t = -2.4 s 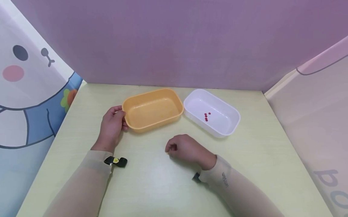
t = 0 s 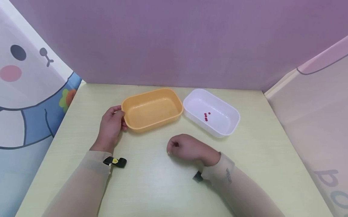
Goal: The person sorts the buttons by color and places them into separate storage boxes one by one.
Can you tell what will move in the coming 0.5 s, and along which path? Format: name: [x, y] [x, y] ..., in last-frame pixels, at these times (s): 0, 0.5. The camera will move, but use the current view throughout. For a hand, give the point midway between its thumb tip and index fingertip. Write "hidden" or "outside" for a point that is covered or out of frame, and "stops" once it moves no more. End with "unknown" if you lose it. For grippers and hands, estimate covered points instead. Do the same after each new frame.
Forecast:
small yellow button: [169, 153] [170, 145]
right hand: [170, 151] [171, 143]

